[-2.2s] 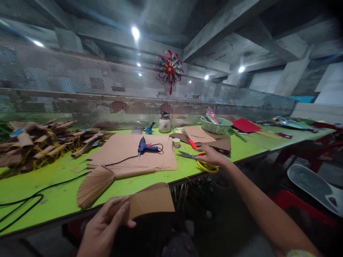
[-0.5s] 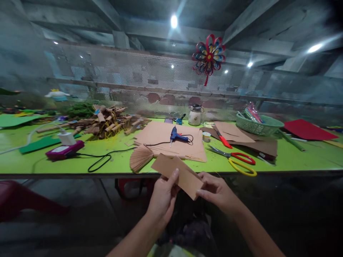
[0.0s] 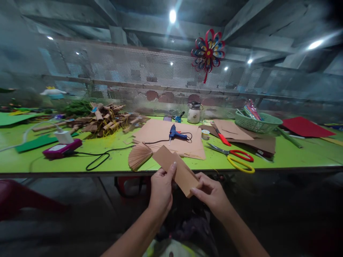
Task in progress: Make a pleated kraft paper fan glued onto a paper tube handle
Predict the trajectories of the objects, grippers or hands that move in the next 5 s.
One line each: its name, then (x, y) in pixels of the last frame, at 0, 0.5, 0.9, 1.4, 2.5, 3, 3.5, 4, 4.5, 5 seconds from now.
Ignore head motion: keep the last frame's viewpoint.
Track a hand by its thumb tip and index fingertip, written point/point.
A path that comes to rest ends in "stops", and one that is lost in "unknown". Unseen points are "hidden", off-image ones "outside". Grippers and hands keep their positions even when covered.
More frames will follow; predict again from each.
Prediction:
right hand: (193, 190)/(197, 197) (190, 188)/(195, 192) (188, 189)/(194, 187) (187, 189)/(188, 185) (186, 187)/(188, 192) (186, 188)/(187, 193) (185, 190)/(185, 192) (186, 191)/(186, 193) (186, 191)/(186, 196) (187, 192)/(189, 199)

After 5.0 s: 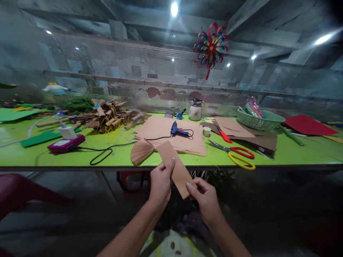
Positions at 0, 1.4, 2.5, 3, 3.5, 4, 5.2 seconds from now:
kraft paper strip: (176, 168) (174, 163) (174, 166) (175, 168) (178, 171) (193, 175) (191, 138)
left hand: (175, 161)/(176, 162) (183, 185)/(181, 190) (189, 190)/(189, 196) (187, 188)/(186, 202) (181, 172)/(188, 172) (193, 177)/(197, 176) (192, 133)/(192, 135)
right hand: (188, 186)/(190, 193) (186, 184)/(187, 193) (189, 184)/(187, 189) (189, 187)/(188, 196) (187, 191)/(184, 198) (191, 199)/(186, 204) (235, 150)/(229, 147)

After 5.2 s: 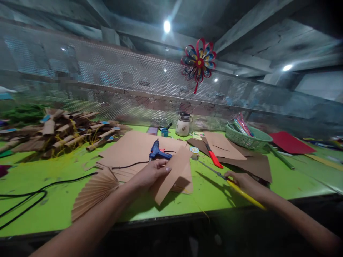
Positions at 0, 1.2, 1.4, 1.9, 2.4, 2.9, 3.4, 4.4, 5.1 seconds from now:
red and yellow handled scissors: (230, 182) (211, 179) (212, 180) (213, 182) (214, 183) (216, 178) (218, 174) (225, 207) (222, 179)
kraft paper strip: (173, 174) (170, 180) (170, 181) (170, 182) (169, 184) (164, 176) (153, 165) (154, 244) outside
left hand: (174, 169)/(175, 168) (174, 170)/(180, 164) (174, 170)/(180, 164) (174, 171)/(180, 165) (175, 172)/(181, 166) (169, 164)/(171, 159) (154, 154)/(151, 155) (158, 237)/(165, 225) outside
right hand: (229, 186)/(222, 179) (202, 181)/(200, 183) (202, 182)/(202, 185) (202, 184)/(201, 186) (203, 187)/(202, 186) (205, 180)/(204, 175) (220, 178)/(216, 172) (160, 218)/(168, 229) (234, 183)/(222, 172)

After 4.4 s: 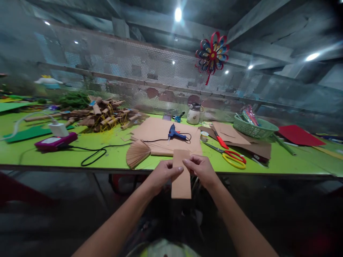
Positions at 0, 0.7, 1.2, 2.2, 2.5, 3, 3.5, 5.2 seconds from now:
red and yellow handled scissors: (227, 155) (227, 153) (227, 154) (193, 216) (193, 215) (193, 206) (194, 205) (230, 156)
kraft paper strip: (181, 174) (186, 190) (155, 161) (163, 157) (162, 158) (170, 163) (169, 162) (195, 160)
left hand: (185, 168)/(187, 167) (189, 187)/(187, 187) (160, 159)/(157, 161) (166, 156)/(162, 156) (165, 157)/(162, 156) (171, 163)/(168, 159) (169, 163)/(168, 158) (198, 152)/(197, 157)
right hand: (184, 161)/(189, 170) (236, 157)/(227, 150) (234, 156)/(228, 151) (189, 234)/(181, 214) (191, 236)/(183, 213) (198, 204)/(182, 198) (204, 200)/(184, 199) (199, 160)/(194, 162)

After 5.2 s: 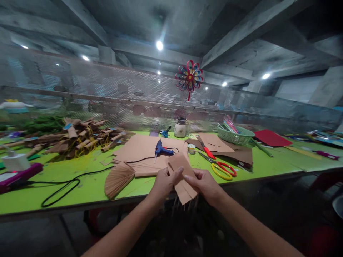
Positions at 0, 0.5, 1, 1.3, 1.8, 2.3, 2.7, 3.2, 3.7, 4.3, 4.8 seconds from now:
kraft paper strip: (182, 177) (193, 159) (200, 147) (178, 187) (166, 193) (151, 198) (159, 212) (158, 208) (161, 214) (150, 214) (144, 240)
left hand: (184, 168)/(184, 173) (159, 188)/(159, 199) (141, 173)/(142, 171) (141, 172)/(145, 167) (145, 184)/(146, 175) (154, 194)/(154, 182) (153, 194)/(150, 189) (154, 192)/(151, 190) (149, 221)/(146, 227) (152, 209)/(147, 218) (109, 175)/(102, 169)

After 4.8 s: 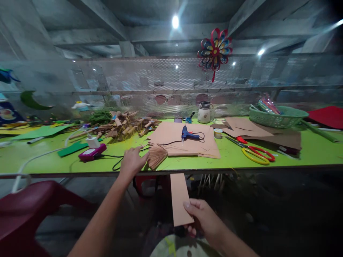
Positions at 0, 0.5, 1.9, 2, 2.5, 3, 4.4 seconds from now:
kraft paper strip: (181, 199) (183, 201) (166, 154) (167, 153) (179, 156) (179, 160) (179, 160)
pleated paper fan with tube handle: (156, 156) (159, 154) (163, 142) (163, 142) (160, 150) (159, 158) (159, 153)
left hand: (148, 152)/(142, 148) (171, 152)/(170, 154) (178, 141)/(176, 141) (177, 141)/(176, 141) (172, 147)/(172, 148) (172, 154)/(171, 154) (175, 150)/(177, 149)
right hand: (184, 201)/(181, 213) (186, 205)/(183, 219) (167, 156)/(165, 158) (167, 154)/(166, 157) (181, 156)/(180, 158) (190, 161)/(192, 163) (184, 156)/(184, 154)

